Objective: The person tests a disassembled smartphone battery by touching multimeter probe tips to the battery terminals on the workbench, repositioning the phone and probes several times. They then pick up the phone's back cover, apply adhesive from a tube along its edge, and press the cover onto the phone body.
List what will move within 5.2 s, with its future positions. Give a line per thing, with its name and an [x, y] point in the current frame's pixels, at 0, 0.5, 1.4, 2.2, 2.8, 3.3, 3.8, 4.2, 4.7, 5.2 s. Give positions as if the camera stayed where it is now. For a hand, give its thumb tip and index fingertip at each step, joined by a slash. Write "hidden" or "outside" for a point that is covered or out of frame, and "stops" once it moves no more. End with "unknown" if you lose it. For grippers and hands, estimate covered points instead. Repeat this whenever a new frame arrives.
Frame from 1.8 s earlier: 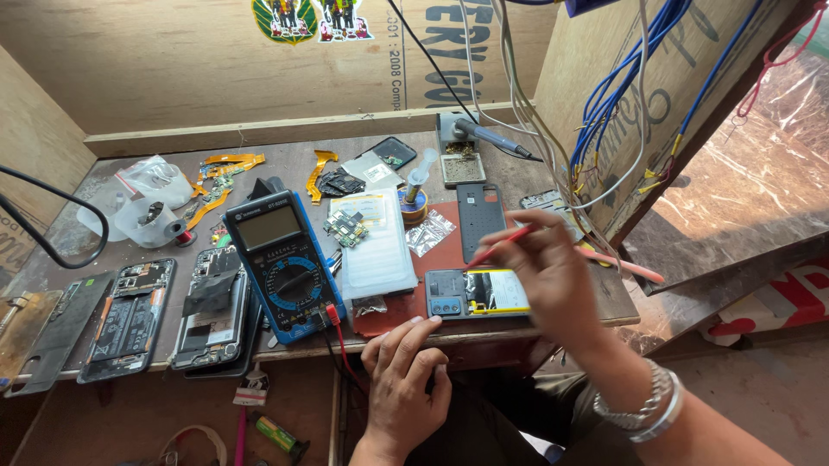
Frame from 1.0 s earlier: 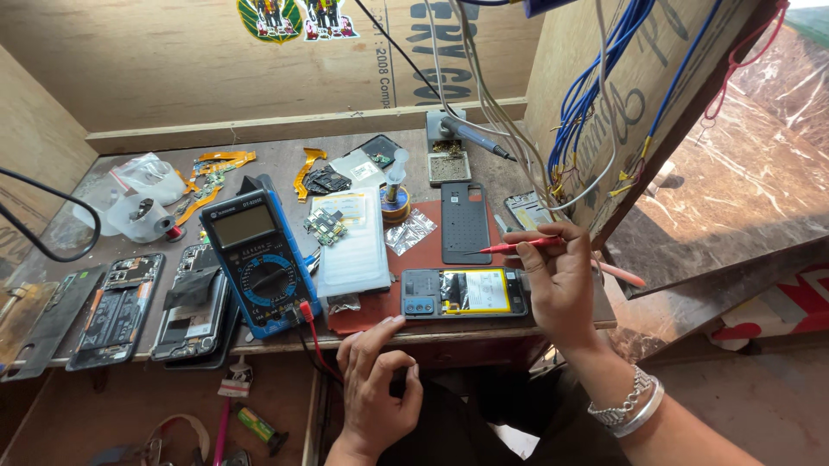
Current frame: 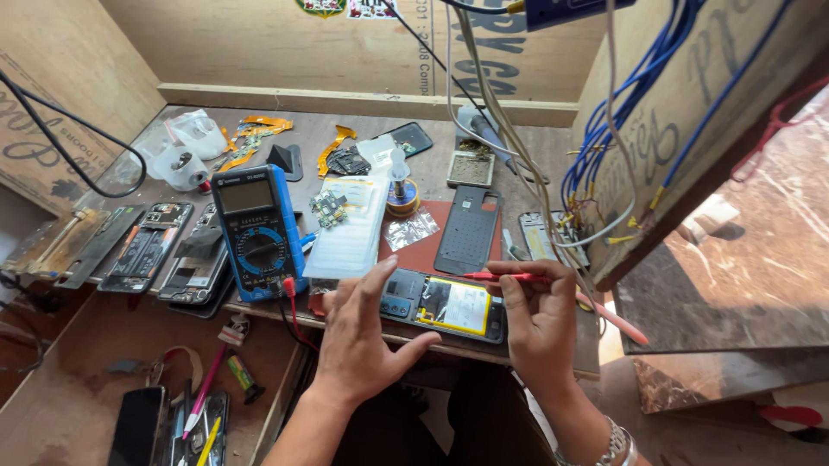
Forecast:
red precision screwdriver: [506, 276] [499, 290] [518, 265] [490, 227] [489, 225] [498, 230] [565, 307] [570, 324] [563, 323] [563, 323]
left hand: [435, 340]/[389, 259] [452, 358]/[384, 272] [489, 354]/[438, 262] [471, 345]/[433, 268] [471, 342]/[434, 269] [472, 343]/[436, 270] [470, 342]/[443, 288] stops
right hand: [507, 280]/[522, 268] [507, 292]/[525, 279] [529, 269]/[543, 263] [492, 228]/[500, 227] [492, 225]/[499, 223] [502, 231]/[510, 229] [573, 315]/[603, 296] [580, 331]/[608, 313] [574, 333]/[601, 314] [577, 333]/[602, 317]

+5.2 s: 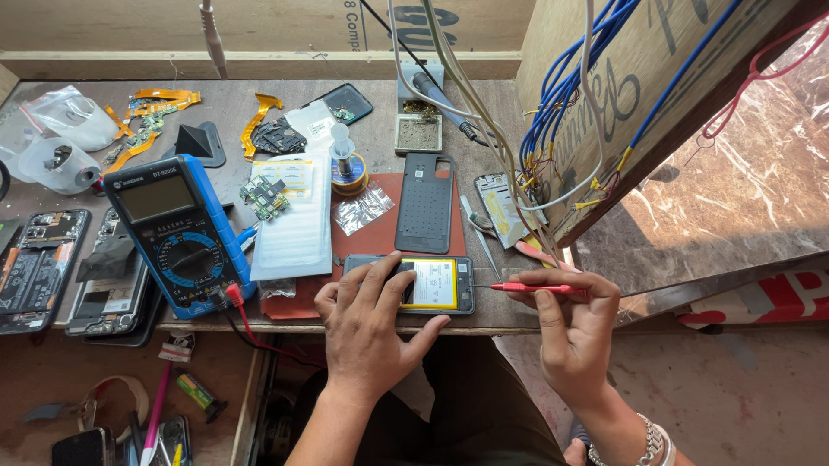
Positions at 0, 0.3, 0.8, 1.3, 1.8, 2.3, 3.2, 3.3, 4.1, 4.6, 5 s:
red precision screwdriver: [528, 287] [528, 301] [523, 306] [519, 307] [519, 305] [508, 301] [465, 289] [469, 288] [466, 282] [468, 291] [471, 281]
right hand: [542, 296]/[565, 277] [543, 304]/[565, 289] [537, 309]/[559, 297] [532, 311]/[555, 296] [535, 309]/[557, 292] [517, 307]/[529, 281] [469, 282]/[448, 237] [475, 275]/[462, 236] [476, 275]/[453, 229] [464, 275]/[457, 231] [476, 279]/[460, 236]

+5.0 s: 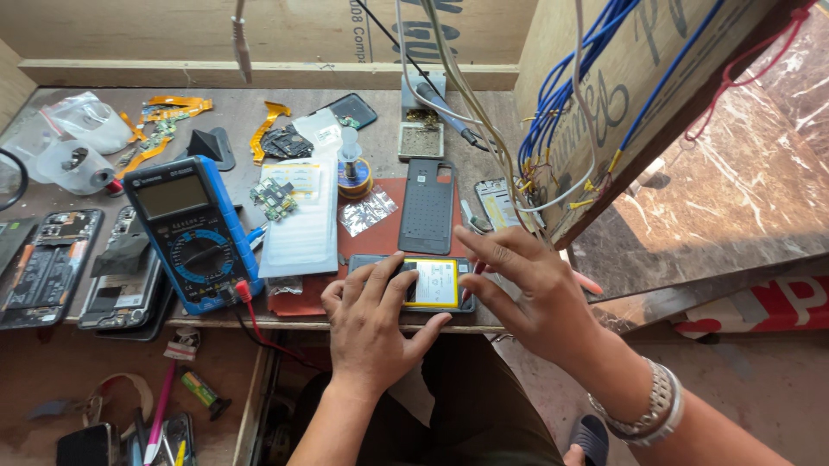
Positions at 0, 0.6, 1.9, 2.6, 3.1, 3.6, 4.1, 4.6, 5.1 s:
red precision screwdriver: [473, 281] [479, 256] [434, 185] [512, 279] [518, 304] [513, 301] [513, 301] [511, 301] [507, 287]
right hand: [478, 279]/[463, 237] [486, 261]/[477, 227] [452, 196]/[447, 192] [536, 297]/[539, 300] [546, 325]/[545, 328] [539, 321]/[539, 325] [537, 323]/[537, 327] [537, 324]/[537, 327] [514, 299]/[523, 274]

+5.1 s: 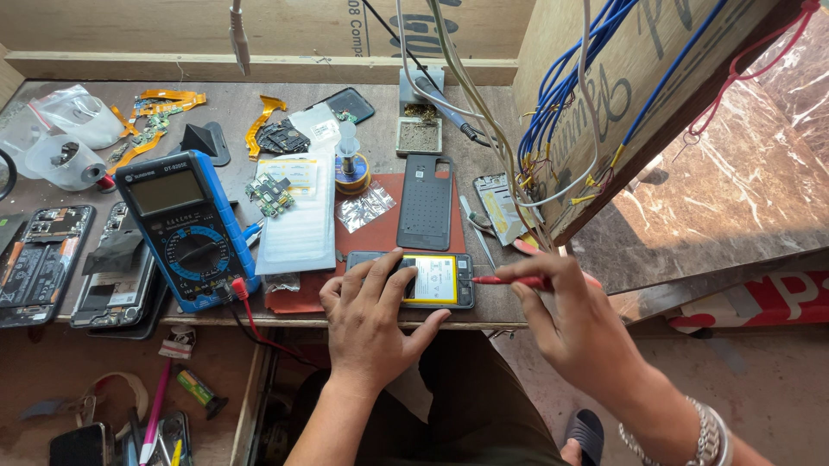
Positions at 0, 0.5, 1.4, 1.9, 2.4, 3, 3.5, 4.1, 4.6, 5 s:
red precision screwdriver: [508, 281] [465, 252] [470, 250] [478, 252] [476, 221] [444, 223] [487, 217] [543, 287] [525, 285] [525, 285]
right hand: [515, 293]/[524, 268] [466, 241]/[455, 206] [479, 244]/[477, 210] [483, 239]/[487, 214] [488, 223]/[499, 201] [459, 228]/[464, 215] [505, 219]/[516, 205] [570, 297]/[595, 280] [549, 296]/[570, 278] [550, 294]/[571, 279]

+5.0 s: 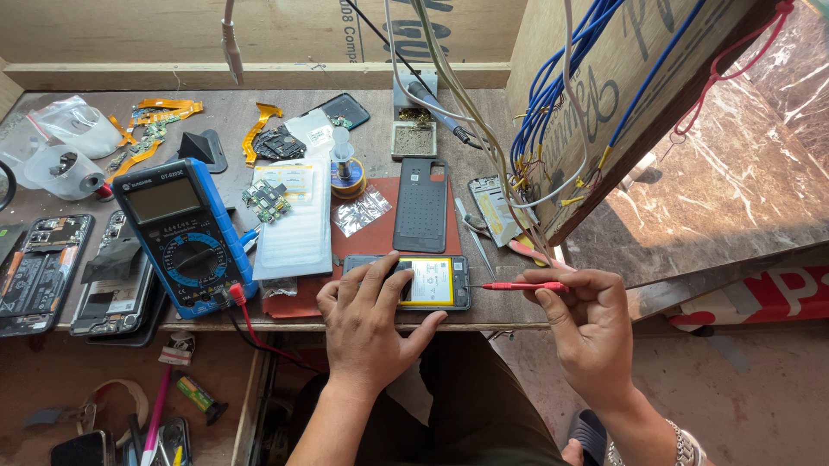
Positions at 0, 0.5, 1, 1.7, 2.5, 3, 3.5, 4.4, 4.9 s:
red precision screwdriver: [519, 286] [521, 286] [517, 290] [519, 298] [524, 310] [523, 308] [523, 307] [525, 286] [527, 280]
left hand: [439, 317]/[405, 269] [440, 316]/[405, 270] [439, 318]/[405, 270] [437, 317]/[404, 271] [437, 317]/[402, 271] [439, 318]/[404, 271] [439, 319]/[405, 272] [448, 325]/[436, 290] [460, 326]/[451, 293]
right hand: [544, 294]/[565, 279] [547, 293]/[564, 280] [542, 299]/[561, 284] [547, 307]/[570, 293] [552, 317]/[574, 302] [551, 315]/[573, 301] [550, 315]/[573, 297] [552, 288]/[569, 272] [554, 279]/[569, 265]

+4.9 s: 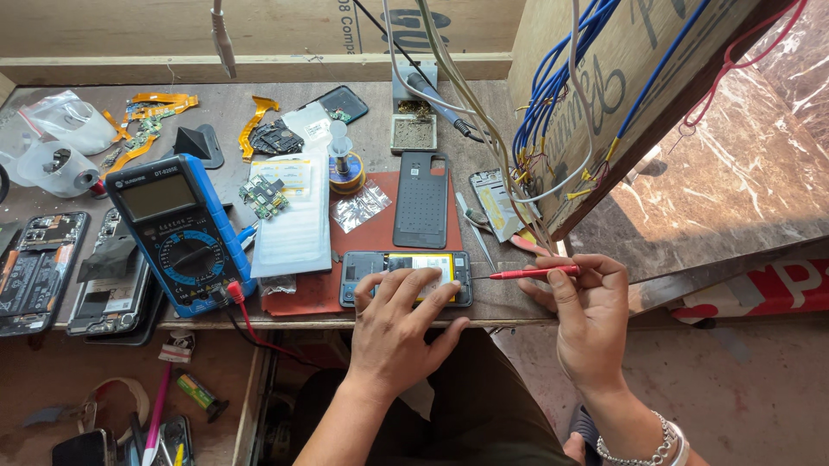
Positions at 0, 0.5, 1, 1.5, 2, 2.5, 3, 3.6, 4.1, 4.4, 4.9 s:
red precision screwdriver: [530, 273] [526, 275] [528, 278] [532, 279] [529, 274] [529, 274] [524, 279] [520, 277] [497, 283] [473, 291] [496, 274]
right hand: [557, 273]/[572, 258] [552, 276]/[568, 262] [555, 280]/[571, 265] [558, 282]/[575, 265] [555, 277]/[572, 262] [555, 277]/[571, 262] [550, 284]/[568, 268] [546, 280]/[564, 262] [482, 300]/[473, 253] [464, 296]/[454, 272] [472, 299]/[496, 254]

